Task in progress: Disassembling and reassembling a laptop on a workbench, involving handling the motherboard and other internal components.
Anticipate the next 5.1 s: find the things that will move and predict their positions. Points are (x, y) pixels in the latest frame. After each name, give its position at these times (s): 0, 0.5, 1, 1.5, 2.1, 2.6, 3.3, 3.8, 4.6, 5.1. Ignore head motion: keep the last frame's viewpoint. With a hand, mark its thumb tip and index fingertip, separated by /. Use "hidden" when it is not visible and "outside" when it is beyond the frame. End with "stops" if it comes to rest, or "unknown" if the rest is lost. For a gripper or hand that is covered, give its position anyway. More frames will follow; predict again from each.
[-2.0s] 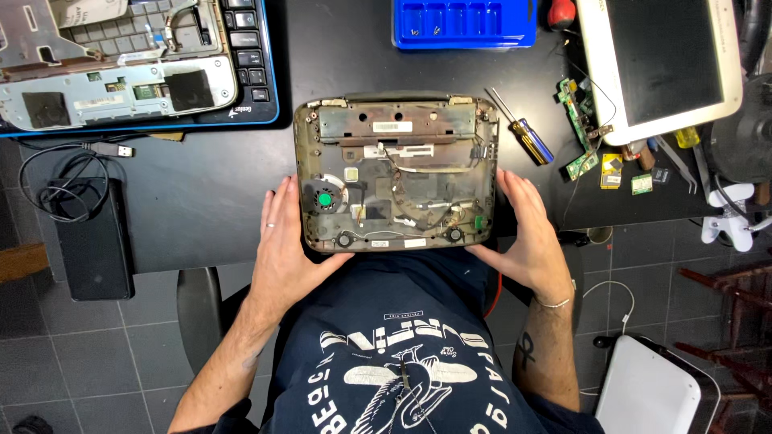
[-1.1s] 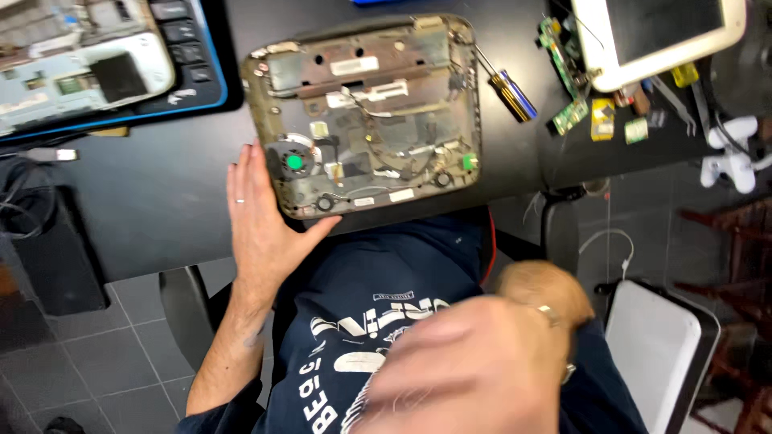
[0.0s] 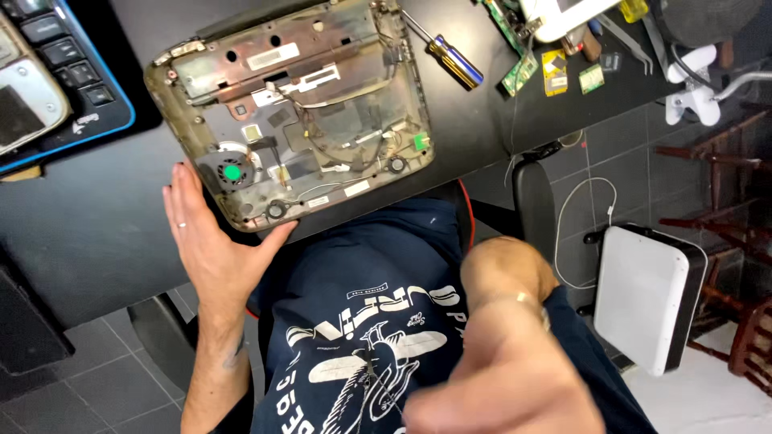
open laptop bottom chassis: (293, 117) (301, 111) (307, 111) (313, 108) (308, 112) (323, 116) stops
blue and yellow screwdriver: (445, 52) (443, 46) (455, 45) (462, 49) stops
white-framed laptop screen: (567, 10) (567, 10) (567, 10) (567, 10) (567, 10) (567, 10) outside outside outside outside
left hand: (292, 219)/(184, 168) (292, 217)/(231, 176) (295, 218)/(241, 200) (293, 218)/(238, 198) (298, 220)/(244, 201) (367, 111)/(352, 52) outside outside outside outside
right hand: (369, 355)/(397, 349) (449, 62)/(449, 53) (454, 63)/(457, 50) (448, 85)/(451, 88) (473, 99)/(477, 105) (606, 46)/(588, 41) (591, 28)/(584, 16) (583, 25)/(578, 18) (566, 6)/outside outside

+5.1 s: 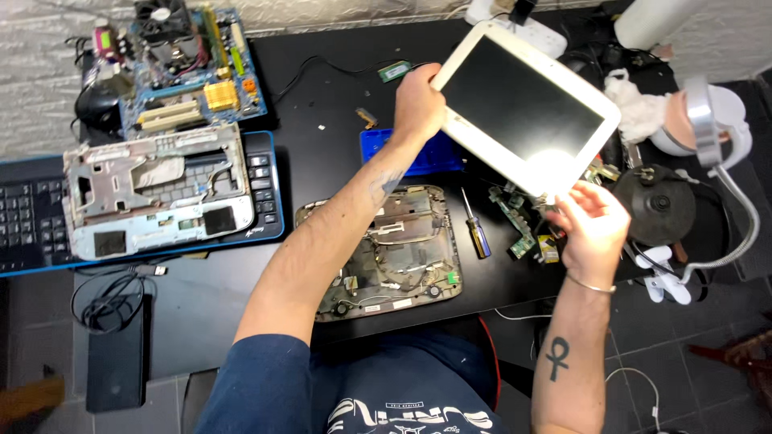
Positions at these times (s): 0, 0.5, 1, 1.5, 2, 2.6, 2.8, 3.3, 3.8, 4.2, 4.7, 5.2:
white-framed laptop screen: (522, 106) (454, 67) (390, 62) (387, 73) (387, 86) (383, 87) (381, 86) (382, 85) (403, 95) stops
left hand: (429, 94)/(447, 86) (368, 65)/(371, 38) (320, 89)/(314, 70) (325, 103)/(313, 78) (308, 116)/(303, 105) (292, 111)/(290, 111) (291, 110)/(291, 106) (291, 113)/(297, 103) (402, 146)/(415, 134) (427, 151)/(428, 141) (352, 237)/(360, 235) (412, 256)/(425, 246)
right hand: (558, 193)/(571, 183) (528, 126)/(530, 112) (470, 94)/(466, 85) (460, 104)/(454, 96) (459, 107)/(450, 98) (452, 110)/(448, 102) (452, 110)/(443, 102) (457, 106)/(451, 103) (503, 183)/(500, 175) (491, 258)/(492, 249) (488, 262)/(489, 258) (579, 241)/(592, 231)

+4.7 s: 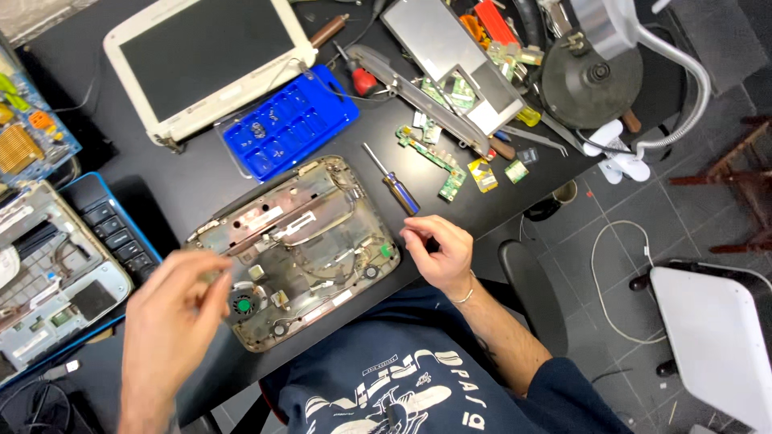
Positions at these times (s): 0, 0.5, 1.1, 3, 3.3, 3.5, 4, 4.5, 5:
long dark gray plastic cover strip: (422, 100) (422, 100) (415, 97) hidden hidden hidden (209, 95) (249, 225) (259, 227)
left hand: (225, 279)/(235, 271) (305, 271)/(317, 253) (425, 115)/(440, 106) unknown
right hand: (407, 228)/(406, 224) (503, 163)/(515, 146) (506, 115)/(510, 127) (503, 111)/(518, 117) (498, 110)/(514, 117) (506, 108)/(519, 118) (453, 144)/(468, 147) (318, 214)/(308, 179) (340, 202)/(337, 166)

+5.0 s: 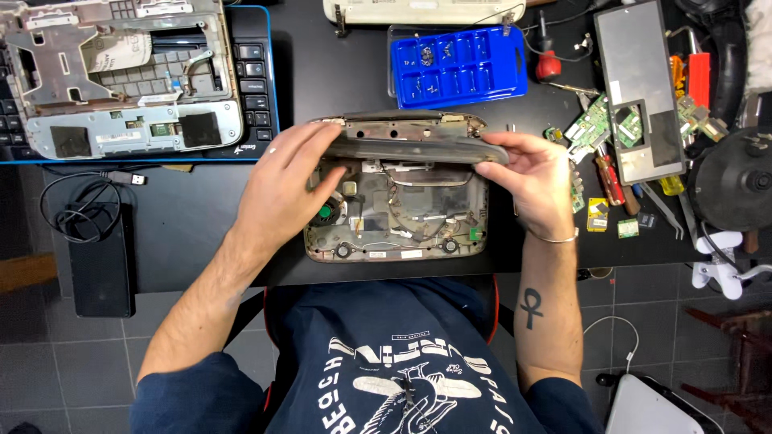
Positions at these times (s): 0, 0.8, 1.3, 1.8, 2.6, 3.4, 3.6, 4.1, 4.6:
long dark gray plastic cover strip: (392, 149) (390, 162) (366, 115) (364, 132) (350, 114) (396, 101) (393, 122) stops
left hand: (344, 166)/(341, 125) (348, 180)/(352, 154) (320, 150)/(329, 134) (321, 152)/(331, 141) (300, 143)/(313, 132) (325, 140)/(327, 109) (356, 140)/(362, 111) (367, 131)/(378, 103) (376, 139)/(385, 102)
right hand: (475, 169)/(490, 133) (469, 179)/(482, 142) outside outside outside (575, 106)/(574, 105) (593, 138)/(590, 143) (642, 200)/(643, 203) (667, 191)/(688, 188)

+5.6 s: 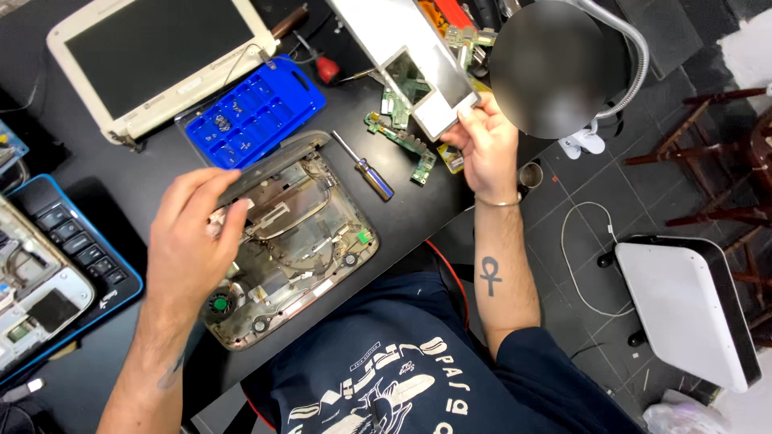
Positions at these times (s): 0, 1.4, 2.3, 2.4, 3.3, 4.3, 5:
long dark gray plastic cover strip: (259, 171) (236, 180) stops
silver access panel with cutout: (407, 58) (139, 44) (189, 58) (189, 56) (196, 61) (196, 61) hidden
green laptop motherboard: (410, 80) (410, 80) (427, 70) (429, 70) (414, 64) (278, 233) (293, 264)
left hand: (240, 199)/(237, 175) (90, 100)/(84, 96) (129, 111)/(109, 105) (133, 113)/(112, 104) (134, 189)/(85, 137) (224, 258)/(217, 228) (281, 322)/(269, 299)
right hand: (461, 108)/(463, 104) (439, 119)/(440, 108) (458, 97)/(468, 88) (456, 93)/(467, 82) (445, 96)/(459, 64) (335, 234)/(331, 204) (318, 224)/(318, 203)

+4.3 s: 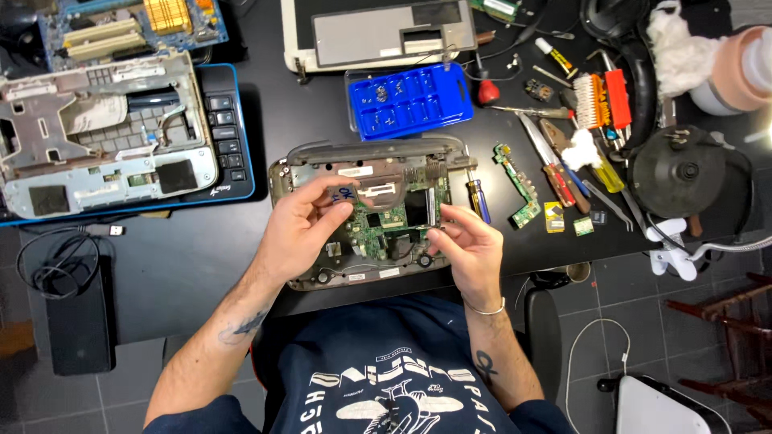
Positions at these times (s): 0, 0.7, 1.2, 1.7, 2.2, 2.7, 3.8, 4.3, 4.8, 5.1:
green laptop motherboard: (392, 207) (384, 240) (336, 234) (333, 231) (326, 230) stops
left hand: (352, 206)/(360, 178) (352, 284)/(351, 260) (319, 278)/(315, 258) (329, 286)/(313, 260) (316, 275)/(307, 258) (316, 274)/(305, 258) (308, 275)/(296, 257) (306, 274)/(292, 258) (309, 277)/(292, 257) (312, 276)/(296, 255)
right hand: (431, 234)/(442, 206) (424, 217)/(431, 199) (374, 297)/(366, 193) (364, 302)/(357, 206) (360, 292)/(343, 211) (359, 286)/(341, 211) (367, 273)/(342, 204) (362, 270)/(340, 211) (359, 275)/(334, 214) (355, 275)/(336, 213)

